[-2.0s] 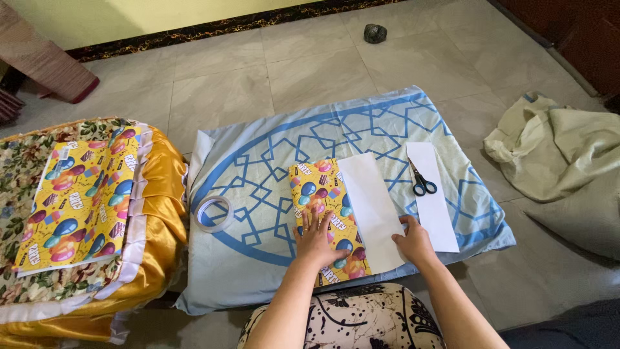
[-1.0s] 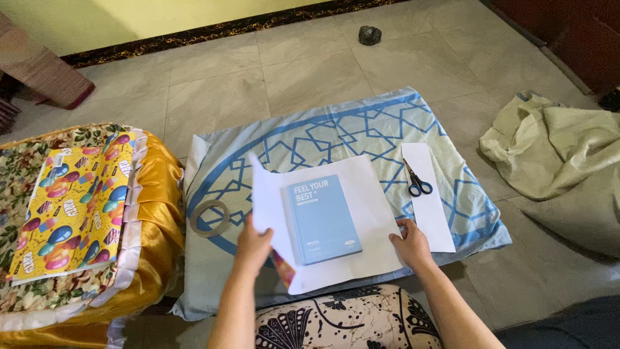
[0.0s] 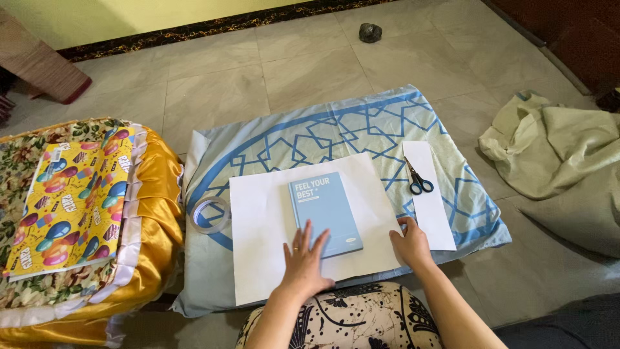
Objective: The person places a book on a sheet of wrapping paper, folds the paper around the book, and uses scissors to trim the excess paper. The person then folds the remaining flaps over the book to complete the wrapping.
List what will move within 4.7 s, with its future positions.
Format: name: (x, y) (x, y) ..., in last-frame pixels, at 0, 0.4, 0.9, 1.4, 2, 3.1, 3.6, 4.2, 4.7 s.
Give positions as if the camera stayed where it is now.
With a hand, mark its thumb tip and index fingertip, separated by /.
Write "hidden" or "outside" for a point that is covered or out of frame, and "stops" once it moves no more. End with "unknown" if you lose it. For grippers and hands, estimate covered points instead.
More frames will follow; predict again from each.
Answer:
wrapping paper sheet with white back: (315, 225) (315, 225) (315, 225) (313, 224) (312, 220) (308, 201) (305, 199) stops
light blue book: (325, 215) (325, 215) (325, 215) (325, 215) (325, 215) (304, 186) (304, 184) (310, 187) (311, 190)
left hand: (332, 289)/(325, 230) (338, 270)/(312, 231) (259, 242)/(234, 232) (245, 246)/(243, 247) (242, 237)/(240, 238) (239, 196)/(238, 198) (238, 198)/(216, 188) (295, 224)/(287, 218) (294, 227)/(287, 219)
right hand: (392, 232)/(400, 224) (391, 229)/(402, 214) (346, 239)/(359, 220) (344, 257)/(343, 220) (344, 238)/(355, 211) (368, 177)/(375, 179) (369, 176)/(376, 165) (338, 222)/(346, 206) (340, 225)/(346, 212)

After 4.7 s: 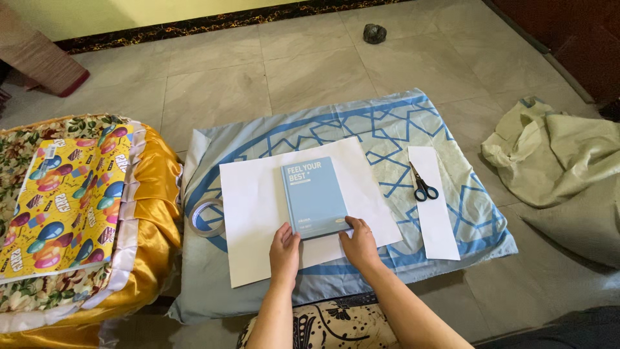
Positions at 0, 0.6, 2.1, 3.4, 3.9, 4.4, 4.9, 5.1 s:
black-handled scissors: (421, 185) (421, 185) (416, 256) (412, 252) (412, 252) (411, 252) stops
left hand: (296, 233)/(289, 224) (306, 240)/(294, 226) (379, 268)/(382, 237) (382, 265)/(390, 241) (386, 266)/(391, 239) (384, 262)/(391, 236) (389, 263)/(393, 238) (389, 260)/(392, 237)
right hand: (343, 232)/(348, 219) (365, 218)/(367, 209) (421, 259)/(408, 271) (410, 253)/(404, 266) (410, 254)/(405, 265) (409, 255)/(403, 264) (409, 249)/(400, 259) (405, 251)/(402, 263)

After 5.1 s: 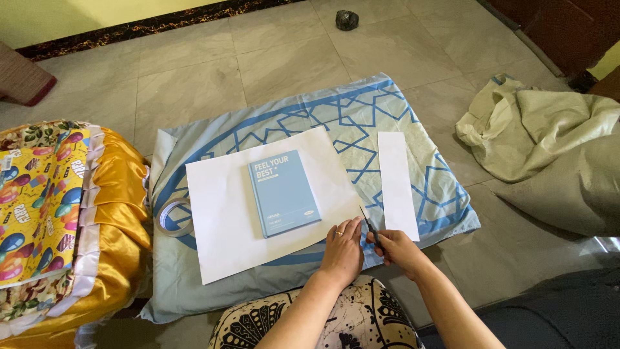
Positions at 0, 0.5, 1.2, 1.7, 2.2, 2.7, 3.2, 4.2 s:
black-handled scissors: (373, 232) (373, 229) (372, 228) (370, 223) (368, 220) (368, 219) (367, 218) (362, 211)
right hand: (371, 234)/(369, 247) (375, 231)/(367, 240) (371, 232)/(369, 242) (370, 225)/(365, 234) (369, 221)/(366, 233) (365, 219)/(366, 233) (363, 220)/(364, 230) (358, 212)/(363, 227)

